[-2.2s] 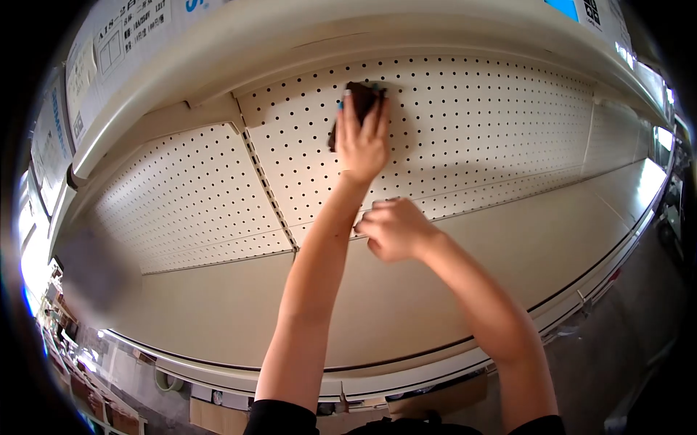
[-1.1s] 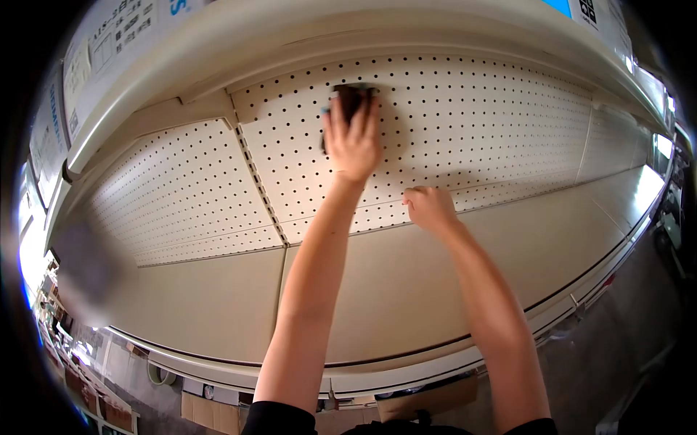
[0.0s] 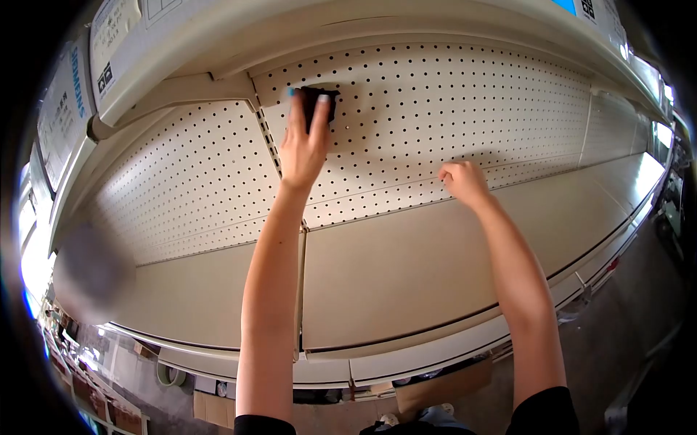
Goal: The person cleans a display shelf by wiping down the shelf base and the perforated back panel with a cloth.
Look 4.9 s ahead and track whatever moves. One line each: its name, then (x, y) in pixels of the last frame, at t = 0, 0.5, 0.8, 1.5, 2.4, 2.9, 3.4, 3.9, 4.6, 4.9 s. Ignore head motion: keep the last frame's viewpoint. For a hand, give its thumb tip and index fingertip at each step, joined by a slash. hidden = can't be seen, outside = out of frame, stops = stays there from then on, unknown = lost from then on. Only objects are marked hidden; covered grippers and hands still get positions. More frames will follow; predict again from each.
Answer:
black cleaning cloth: (316, 105) (360, 96) (424, 74) (382, 82) (441, 73) (470, 65) (519, 83) (462, 70) (510, 79) (427, 72)
left hand: (322, 125)/(321, 95) (367, 113)/(360, 86) (430, 90)/(427, 65) (391, 95)/(379, 74) (441, 90)/(448, 67) (474, 82)/(476, 60) (515, 99)/(524, 85) (466, 88)/(469, 65) (505, 94)/(514, 77) (430, 90)/(430, 67)
right hand: (449, 176)/(442, 177) (496, 203)/(485, 196) (495, 217)/(479, 202) (504, 218)/(487, 204) stops

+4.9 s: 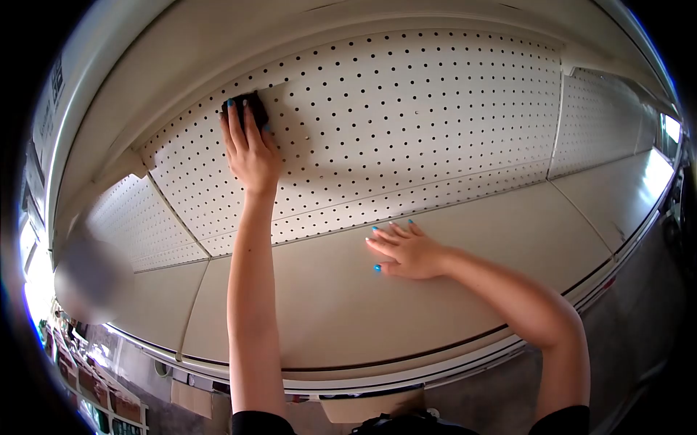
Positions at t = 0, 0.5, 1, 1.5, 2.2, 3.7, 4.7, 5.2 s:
black cleaning cloth: (246, 112) (403, 64) (342, 74) (333, 77) (411, 84) (471, 58) (510, 67) (432, 57)
left hand: (258, 128)/(247, 105) (404, 87)/(408, 60) (348, 94)/(348, 67) (346, 95)/(340, 69) (407, 107)/(415, 83) (487, 75)/(470, 42) (402, 98)/(408, 70) (402, 100)/(400, 72)
right hand: (380, 268)/(371, 239) (377, 268)/(371, 239) (380, 269)/(371, 240) (379, 268)/(371, 239) (382, 271)/(373, 242) (506, 106)/(506, 74) (488, 80)/(496, 54) (428, 85)/(417, 65)

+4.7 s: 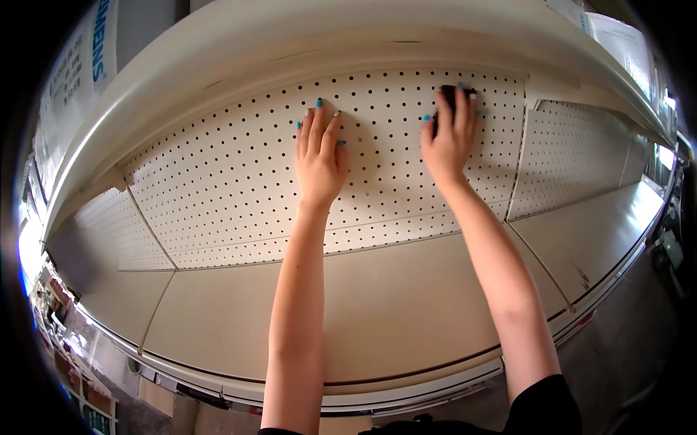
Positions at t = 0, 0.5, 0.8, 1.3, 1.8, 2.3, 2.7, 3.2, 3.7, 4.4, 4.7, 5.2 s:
black cleaning cloth: (454, 105) (360, 102) (484, 96) (387, 96) (440, 94) (478, 101) (374, 108) (512, 103) (383, 126) (516, 101) (514, 110) (490, 86)
left hand: (331, 144)/(337, 116) (329, 146)/(327, 119) (334, 145)/(330, 120) (331, 144)/(330, 121) (328, 144)/(326, 122) (335, 144)/(329, 121) (338, 146)/(330, 122) (337, 148)/(331, 124) (343, 149)/(331, 123) (343, 151)/(331, 122) (347, 151)/(331, 124) (352, 148)/(332, 124)
right hand: (430, 120)/(438, 92) (355, 131)/(342, 112) (475, 107)/(478, 84) (378, 126)/(368, 101) (436, 116)/(430, 92) (465, 118)/(471, 91) (369, 131)/(357, 110) (503, 113)/(508, 92) (386, 148)/(370, 132) (510, 116)/(515, 96) (507, 120)/(513, 101) (482, 91)/(490, 77)

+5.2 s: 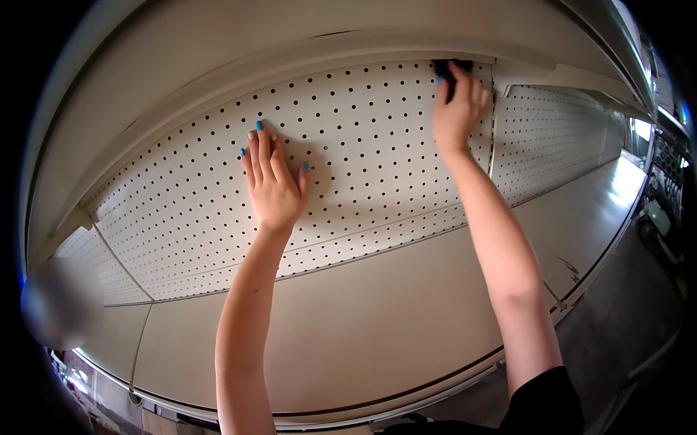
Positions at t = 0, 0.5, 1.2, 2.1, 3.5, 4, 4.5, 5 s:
black cleaning cloth: (452, 75) (397, 77) (464, 70) (469, 76) (431, 65) (234, 103) (207, 115) (292, 86)
left hand: (302, 162)/(277, 139) (296, 166)/(276, 137) (299, 163)/(276, 137) (301, 167)/(277, 139) (280, 175)/(274, 143) (174, 197)/(168, 169) (178, 197)/(169, 172) (180, 197)/(170, 171)
right hand: (443, 82)/(450, 65) (393, 95)/(388, 77) (446, 79)/(463, 60) (455, 87)/(469, 67) (423, 81)/(422, 55) (246, 122)/(216, 106) (219, 126)/(190, 112) (293, 107)/(278, 77)

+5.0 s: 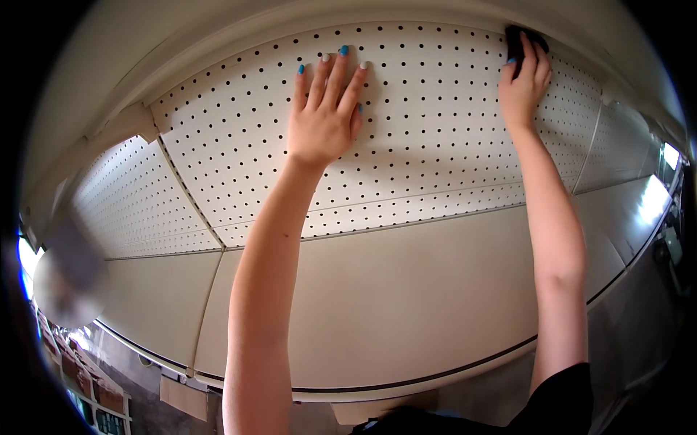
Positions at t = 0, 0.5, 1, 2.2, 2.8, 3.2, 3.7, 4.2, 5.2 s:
black cleaning cloth: (525, 47) (374, 32) (535, 60) (439, 30) (522, 51) (402, 28) (409, 43) (408, 50) (338, 52)
left hand: (353, 104)/(363, 66) (350, 105)/(342, 59) (352, 103)/(342, 61) (351, 106)/(338, 62) (329, 103)/(325, 68) (331, 103)/(322, 66) (341, 108)/(332, 65) (416, 78)/(426, 55) (370, 78)/(345, 31)
right hand: (511, 61)/(520, 35) (379, 61)/(356, 26) (518, 72)/(537, 49) (425, 56)/(426, 24) (512, 60)/(535, 42) (380, 56)/(382, 19) (402, 71)/(397, 28) (423, 73)/(435, 34) (394, 73)/(385, 38)

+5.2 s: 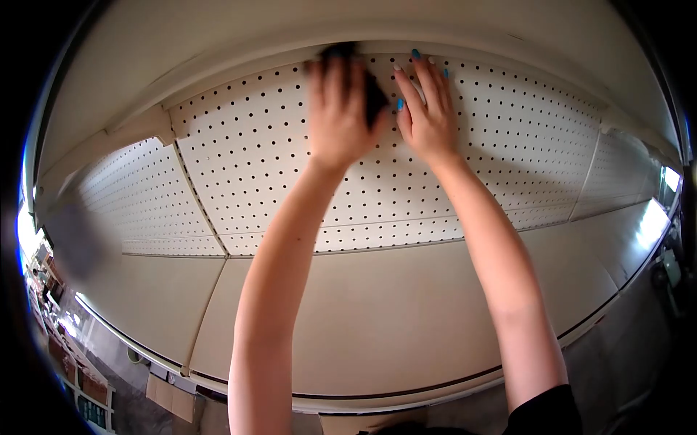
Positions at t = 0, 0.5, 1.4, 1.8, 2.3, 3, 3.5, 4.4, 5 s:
black cleaning cloth: (353, 80) (318, 81) (353, 82) (236, 105) (313, 89) (215, 111) (221, 105) (228, 104) (189, 117)
left hand: (380, 107)/(361, 61) (334, 110)/(345, 69) (376, 111)/(370, 62) (252, 122)/(237, 83) (337, 116)/(329, 66) (235, 120)/(210, 86) (247, 109)/(213, 82) (248, 117)/(233, 80) (210, 118)/(177, 101)
right hand: (403, 103)/(396, 69) (413, 100)/(404, 69) (405, 100)/(397, 69) (407, 99)/(397, 66) (397, 101)/(394, 67) (405, 100)/(402, 64) (404, 100)/(398, 66) (407, 101)/(400, 65) (303, 117)/(288, 87)

